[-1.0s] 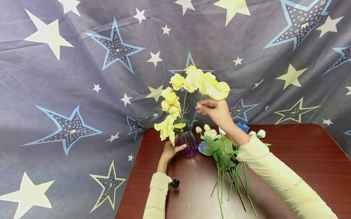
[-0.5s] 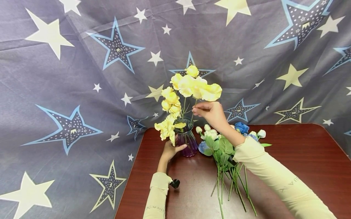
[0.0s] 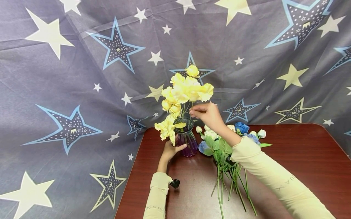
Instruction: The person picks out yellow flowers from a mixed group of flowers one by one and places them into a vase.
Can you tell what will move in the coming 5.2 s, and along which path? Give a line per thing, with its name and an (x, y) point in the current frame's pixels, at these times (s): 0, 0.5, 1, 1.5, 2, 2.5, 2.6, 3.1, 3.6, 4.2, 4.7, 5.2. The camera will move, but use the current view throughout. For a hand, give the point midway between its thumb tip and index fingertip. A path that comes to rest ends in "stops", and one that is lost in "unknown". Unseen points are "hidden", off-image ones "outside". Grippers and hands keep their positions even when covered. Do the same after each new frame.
large ruffled yellow flower: (189, 91) (184, 96) (181, 102) (180, 106) (180, 107) (183, 109) (184, 110) (178, 125) stops
right hand: (185, 111) (183, 113) (181, 117) (181, 119) (181, 121) (181, 122) (182, 123) (182, 123) (183, 124) (187, 120) (189, 123) (195, 121)

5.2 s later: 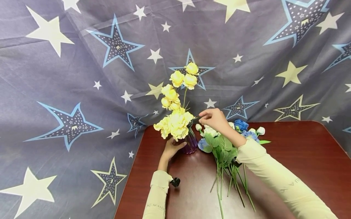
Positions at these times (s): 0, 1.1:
right hand: (195, 118) (229, 107)

